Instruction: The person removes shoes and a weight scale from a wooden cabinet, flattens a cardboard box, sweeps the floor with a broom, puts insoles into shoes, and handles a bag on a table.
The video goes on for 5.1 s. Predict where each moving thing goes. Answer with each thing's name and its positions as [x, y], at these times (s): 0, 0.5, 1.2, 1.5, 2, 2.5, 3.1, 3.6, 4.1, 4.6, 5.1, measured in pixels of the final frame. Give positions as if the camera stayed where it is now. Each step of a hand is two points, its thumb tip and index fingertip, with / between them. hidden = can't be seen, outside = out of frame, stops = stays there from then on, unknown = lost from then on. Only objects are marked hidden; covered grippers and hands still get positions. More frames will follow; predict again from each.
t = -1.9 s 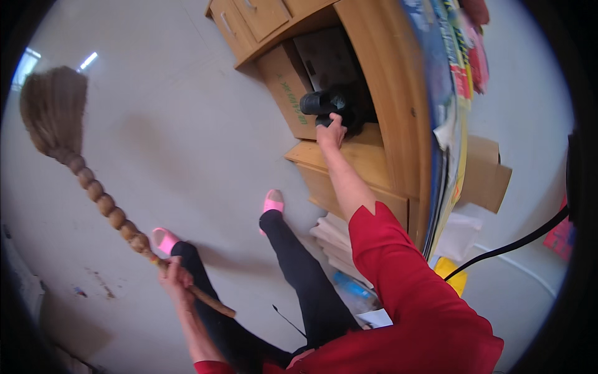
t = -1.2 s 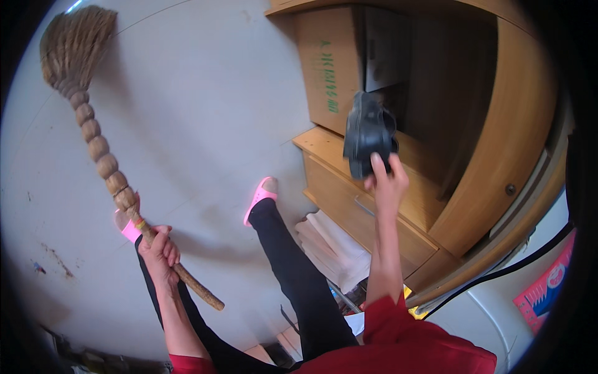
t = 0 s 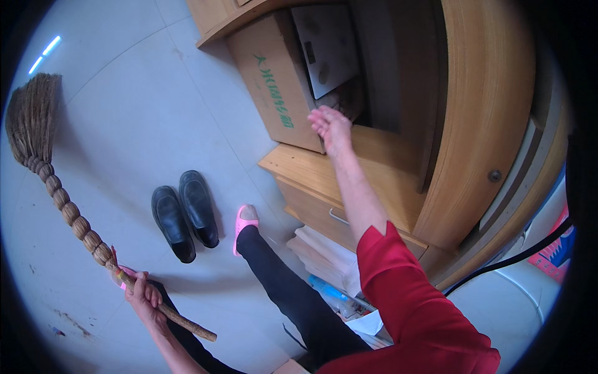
white weight scale: [325, 49] [325, 47] [324, 60] [274, 139] [187, 215] [181, 219] stops
pair of brown shoes with colorful insoles: [344, 101] [344, 101] [344, 101] [344, 101] [344, 101] [344, 101] [344, 101] [327, 99] [281, 128] [173, 174] [120, 150]
right hand: [323, 114]/[319, 109] [330, 86]/[327, 89] [358, 95]/[353, 94] [336, 192]/[328, 184] [224, 245]/[221, 241] [218, 245]/[217, 240] [314, 115]/[316, 109] [326, 91]/[332, 86] [279, 153]/[290, 150] [192, 185]/[201, 179] [123, 160]/[133, 149]

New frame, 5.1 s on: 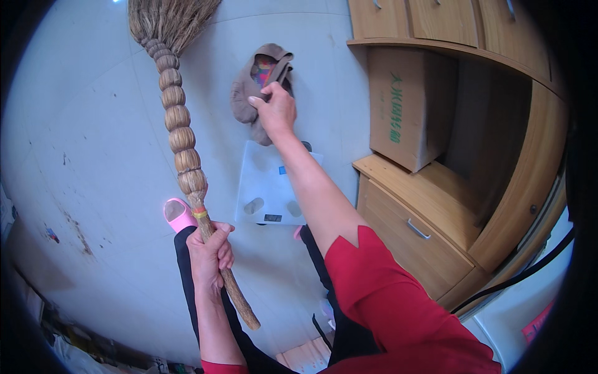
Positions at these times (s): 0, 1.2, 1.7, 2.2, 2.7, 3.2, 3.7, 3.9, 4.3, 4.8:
straw broom: [179, 129] [173, 118] [172, 118] [172, 116] [178, 110] [180, 115] [180, 117] [180, 118] [180, 120] [182, 134]
pair of brown shoes with colorful insoles: [263, 89] [232, 91] stops
cardboard box with green lettering: [409, 108] [403, 106] [402, 106] [423, 109] [418, 111] [355, 120] [346, 121] [350, 117] [345, 115] [359, 119]
right hand: [250, 102]/[265, 96] [426, 130]/[423, 134] [431, 120]/[429, 124] [456, 162]/[455, 162] [393, 154]/[396, 150] [328, 167]/[330, 163] [329, 176]/[334, 170] [332, 187]/[337, 183] [336, 204]/[341, 200] [415, 187]/[420, 186]

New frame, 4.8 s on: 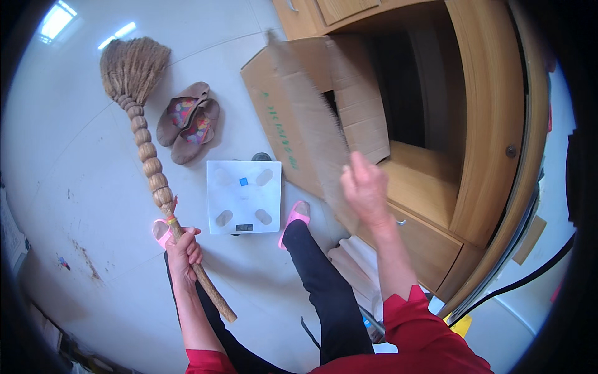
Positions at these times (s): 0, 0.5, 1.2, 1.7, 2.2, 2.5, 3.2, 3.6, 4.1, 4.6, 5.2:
straw broom: [150, 165] [146, 156] [132, 155] [245, 133] [364, 164] [384, 159] [371, 151] [386, 145] [387, 142] [383, 133] [382, 144]
cardboard box with green lettering: [313, 122] [304, 129] [201, 57] [168, 56] stops
left hand: [192, 229]/[195, 233] [193, 235]/[195, 240] [191, 229]/[194, 232] [295, 194]/[291, 201] [355, 215]/[343, 213] [268, 241]/[264, 239] [254, 247]/[252, 246] [255, 246]/[255, 246] [257, 245]/[256, 245] [257, 243]/[256, 243] [256, 238]/[255, 239]
right hand: [353, 171]/[357, 170] [378, 124]/[384, 126] [204, 102]/[212, 94] [317, 264]/[323, 256] [356, 252]/[359, 256] [360, 217]/[362, 222] [358, 199]/[360, 204] [368, 176]/[370, 180] [376, 193]/[377, 200] [384, 170]/[387, 173] [365, 172]/[369, 175]

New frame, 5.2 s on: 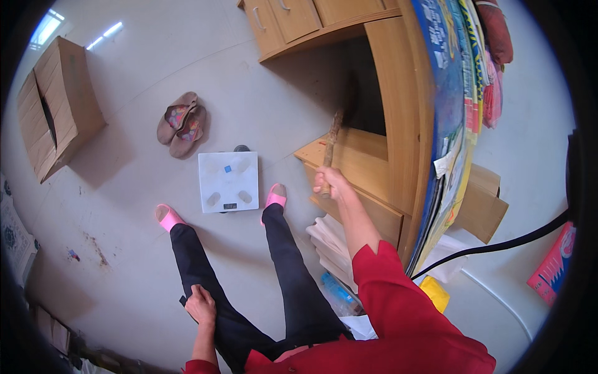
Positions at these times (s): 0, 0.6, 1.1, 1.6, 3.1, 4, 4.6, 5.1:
straw broom: [335, 126] [264, 158] [275, 170] [188, 123] [160, 142] [158, 127] [157, 128] [158, 135]
white weight scale: [229, 181] [229, 181] [229, 181] [229, 181] [226, 182] [228, 180] [280, 132] [291, 110]
left hand: [200, 289]/[199, 290] [204, 288]/[203, 289] [208, 301]/[208, 301] [210, 298]/[212, 298] [183, 222]/[188, 219] [181, 216]/[187, 212] stops
right hand: [317, 171]/[321, 177] [287, 270]/[292, 270] [261, 238]/[269, 241] [202, 246]/[212, 249] [256, 190]/[261, 184] [249, 195]/[247, 189] [314, 140]/[314, 138] [329, 116]/[322, 112]

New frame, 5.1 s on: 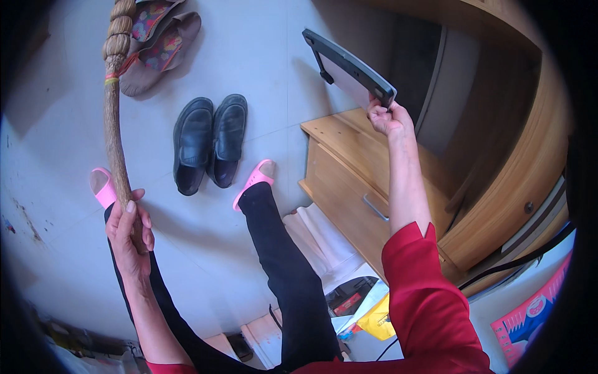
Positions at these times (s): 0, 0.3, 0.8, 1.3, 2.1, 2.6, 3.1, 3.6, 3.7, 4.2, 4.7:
straw broom: [119, 33] [120, 31] [122, 29] [119, 22] [120, 21] [117, 21] stops
pair of black leather shoes: [210, 142] [210, 142] [210, 142] [210, 142] [210, 142] [210, 142] [210, 142] [210, 142] [210, 142] [210, 141] [328, 71]
white weight scale: [348, 70] [348, 63] [332, 64] [308, 90] [300, 86] [300, 85] [346, 51] [310, 66] stops
right hand: [383, 99]/[378, 91] [383, 89]/[375, 80] [365, 90]/[365, 87] [312, 117]/[311, 115] [300, 116]/[294, 118] [276, 120]/[272, 124] [327, 81]/[320, 82] [227, 174]/[226, 171] [202, 185]/[212, 173] [211, 164]/[218, 170] [343, 77]/[345, 82]

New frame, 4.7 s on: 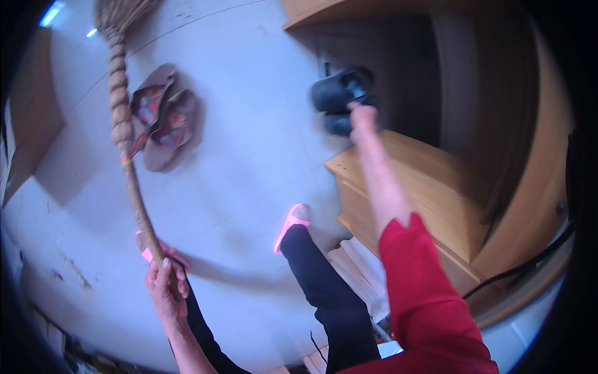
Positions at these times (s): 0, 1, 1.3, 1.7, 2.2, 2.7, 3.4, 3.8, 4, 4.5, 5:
straw broom: [120, 112] [112, 109] [103, 114] [103, 119] [103, 124] [100, 113] hidden hidden hidden hidden hidden
pair of black leather shoes: [343, 101] [340, 75] stops
pair of brown shoes with colorful insoles: [163, 117] [169, 114] [167, 122] [211, 152] [210, 178] [215, 203] hidden hidden hidden hidden hidden
left hand: [168, 258]/[175, 252] [140, 257]/[156, 249] [137, 261]/[152, 254] [140, 256]/[155, 250] [141, 253]/[156, 247] [154, 252]/[162, 252] outside outside outside unknown
right hand: [355, 105]/[359, 108] [160, 129]/[165, 117] [165, 129]/[172, 129] [245, 122]/[220, 121] [256, 138]/[221, 134] [259, 164]/[227, 154] unknown

